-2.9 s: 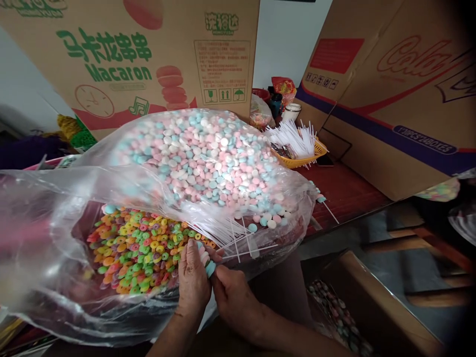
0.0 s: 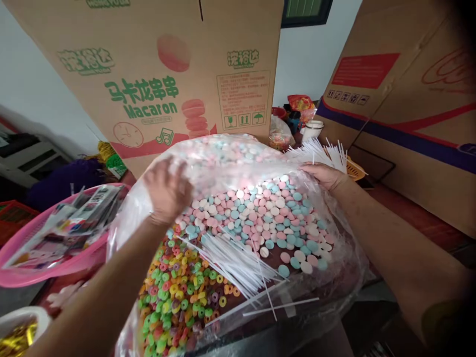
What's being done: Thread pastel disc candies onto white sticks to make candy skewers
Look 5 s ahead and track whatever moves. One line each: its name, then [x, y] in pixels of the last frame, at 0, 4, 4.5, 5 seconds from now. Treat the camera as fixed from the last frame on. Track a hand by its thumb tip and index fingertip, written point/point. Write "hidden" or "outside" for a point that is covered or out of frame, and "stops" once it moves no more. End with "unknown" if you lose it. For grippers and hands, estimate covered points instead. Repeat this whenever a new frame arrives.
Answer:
large clear plastic candy bag: [234, 233] [215, 242] stops
left hand: [189, 184]/[183, 166] [200, 241]/[201, 225] [232, 307]/[234, 291] [246, 280]/[245, 269]

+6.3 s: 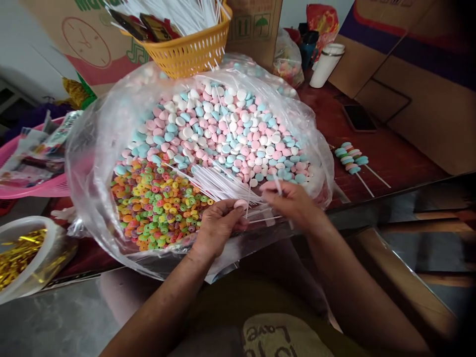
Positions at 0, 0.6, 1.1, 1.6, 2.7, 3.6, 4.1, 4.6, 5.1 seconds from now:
white skewer stick: [278, 185] [250, 182] [279, 227] [326, 189] [245, 201] [233, 213] [233, 202] [207, 205] [215, 206]
pink disc candy: [240, 205] [220, 203] [217, 204] [217, 202] [215, 192] [208, 202] [183, 199] [184, 196] [199, 202]
white disc candy: hidden hidden [293, 244] hidden [224, 190] [209, 197] [184, 194] [187, 194] [202, 202]
left hand: [250, 205]/[248, 205] [224, 206]/[226, 207] [222, 202]/[222, 209] [222, 204]/[222, 202] [219, 196]/[220, 190] [211, 199]/[210, 194] [186, 197]/[184, 195] [190, 200]/[190, 192] [201, 210]/[198, 198]
right hand: [267, 189]/[264, 190] [257, 183]/[256, 183] [287, 227]/[283, 230] [272, 175]/[266, 173] [222, 194]/[227, 188] [211, 195]/[221, 201] [238, 159]/[226, 175] [215, 213]/[202, 206] [223, 214]/[215, 203]

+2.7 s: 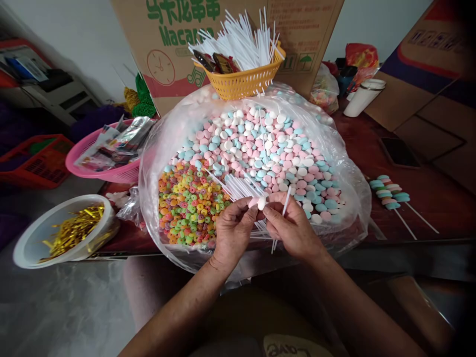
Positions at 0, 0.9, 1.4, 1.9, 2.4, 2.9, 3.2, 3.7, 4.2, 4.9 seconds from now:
white skewer stick: [282, 217] [268, 226] [267, 215] [242, 213] [246, 216] [260, 228] [268, 223] [250, 229] [244, 235] [259, 228]
pink disc candy: [253, 203] [246, 211] [222, 204] [225, 201] [234, 210] [243, 215] [265, 220] [253, 232] [248, 238] [263, 233]
white disc candy: [262, 202] [247, 207] [224, 200] [228, 200] [237, 210] [246, 215] [269, 222] [257, 235] [252, 241] [267, 236]
orange ring candy: hidden hidden hidden hidden hidden hidden hidden hidden [223, 223] [255, 225]
left hand: [258, 207]/[257, 202] [249, 209]/[247, 204] [226, 202]/[223, 200] [231, 206]/[229, 199] [234, 217]/[233, 205] [243, 227]/[249, 213] [239, 229]/[237, 211] [215, 221]/[218, 222] [226, 222]/[223, 220] [231, 218]/[234, 220]
right hand: [262, 206]/[264, 201] [251, 206]/[257, 212] [277, 176]/[265, 189] [250, 223]/[237, 214] [254, 225]/[245, 213] [271, 240]/[267, 245] [271, 231]/[276, 242] [263, 241]/[272, 256] [259, 247]/[262, 258] [268, 243]/[279, 258]

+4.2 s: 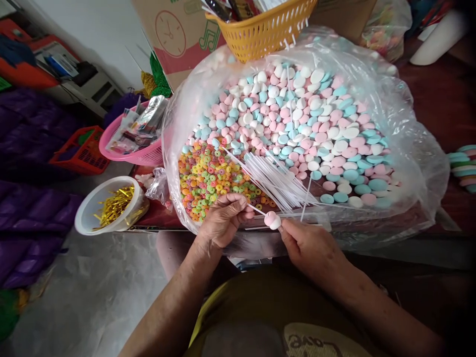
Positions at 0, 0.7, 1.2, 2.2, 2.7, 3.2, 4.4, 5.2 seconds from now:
white skewer stick: [266, 216] [284, 210] [281, 213] [363, 191] [374, 176] [291, 186] [287, 216] [298, 211]
pink disc candy: [271, 219] [288, 215] [284, 217] [362, 185] [374, 164] [289, 175] [285, 215] [297, 209]
white disc candy: [275, 223] [293, 218] [288, 220] [363, 191] [373, 171] [290, 180] [290, 220] [300, 213]
orange ring candy: [244, 203] [279, 207] [278, 211] [360, 179] [374, 155] [288, 168] [278, 209] [295, 204]
pair of blue disc candies: hidden hidden hidden hidden [304, 177] [273, 191] [265, 198] [292, 197]
left hand: [248, 202]/[244, 200] [252, 198]/[255, 201] [254, 201]/[257, 201] [323, 196]/[326, 184] [311, 176]/[301, 174] [282, 202]/[278, 189] [264, 206]/[266, 193] [266, 208]/[266, 189]
right hand: [284, 229]/[287, 241] [294, 226]/[307, 242] [295, 228]/[297, 240] [347, 199]/[346, 212] [341, 185]/[336, 190] [286, 190]/[292, 199] [300, 233]/[291, 237] [302, 224]/[303, 237]

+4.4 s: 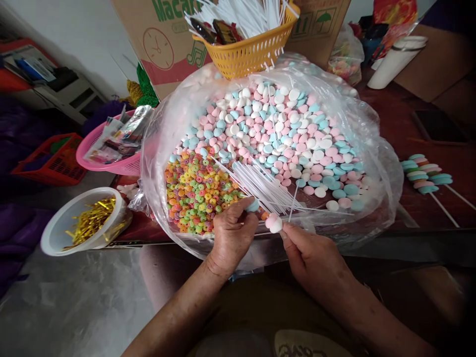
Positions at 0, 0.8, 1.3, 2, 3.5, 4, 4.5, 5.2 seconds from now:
white skewer stick: [274, 223] [284, 217] [263, 223] [265, 225] [261, 228] [261, 227] [266, 227] [267, 227]
pink disc candy: [272, 222] [283, 215] [265, 225] [267, 228] [262, 229] [263, 228] [268, 228] [269, 229]
white disc candy: [277, 226] [286, 219] [270, 229] [272, 232] [266, 232] [267, 231] [272, 233] [273, 232]
orange ring candy: [266, 216] [281, 211] [262, 222] [263, 224] [257, 224] [259, 222] [263, 224] [265, 224]
pair of blue disc candies: [253, 206] [278, 204] [253, 217] [255, 219] [248, 219] [251, 217] [254, 219] [256, 218]
green ring candy: hidden hidden [227, 194] [241, 206] [241, 214] [244, 212] [247, 213] [249, 213]
left hand: [252, 213]/[254, 200] [254, 215]/[253, 197] [230, 201]/[229, 198] [244, 211]/[237, 208] [240, 209]/[238, 203] [236, 207]/[234, 199] [234, 202]/[236, 201] [243, 203]/[245, 203]
right hand: [287, 239]/[279, 243] [288, 230]/[290, 243] [277, 236]/[283, 249] [278, 239]/[284, 252] [275, 237]/[281, 252] [274, 237]/[279, 250] [278, 239]/[285, 254] [279, 240]/[287, 256]

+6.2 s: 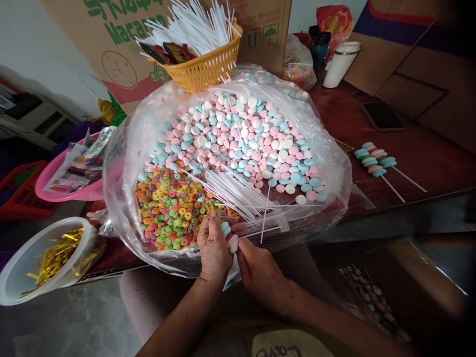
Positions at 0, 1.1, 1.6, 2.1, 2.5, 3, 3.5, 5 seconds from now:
white skewer stick: [233, 242] [235, 232] [233, 236] [236, 235] [237, 234] [285, 182] [284, 185] [253, 232]
pink disc candy: [233, 242] [236, 233] [234, 236] [236, 235] [238, 233] [285, 181] [284, 184] [258, 237]
white disc candy: [234, 247] [239, 236] [235, 241] [238, 239] [240, 237] [286, 184] [285, 189] [262, 242]
orange ring candy: [230, 236] [232, 227] [232, 230] [232, 232] [234, 231] [256, 207] [283, 179] [253, 232]
pair of blue disc candies: [225, 229] [225, 222] [226, 225] [228, 227] [228, 227] [277, 175] [283, 168] [246, 226]
green ring candy: hidden [218, 217] [220, 220] [222, 224] [224, 227] [251, 195] [282, 158] [238, 219]
pair of white and pink disc candies: hidden hidden hidden hidden hidden hidden [267, 196] [218, 209]
left hand: [216, 212]/[225, 218] [206, 207]/[217, 211] [212, 208]/[224, 212] [217, 214]/[229, 218] [226, 211]/[230, 215] [286, 187]/[284, 192] [265, 191]/[263, 189] [226, 216]/[220, 205]
right hand: [240, 254]/[237, 261] [242, 241]/[245, 250] [238, 247]/[237, 253] [240, 245]/[241, 253] [244, 242]/[246, 251] [291, 185]/[293, 191] [272, 194]/[272, 194] [262, 249]/[278, 269]

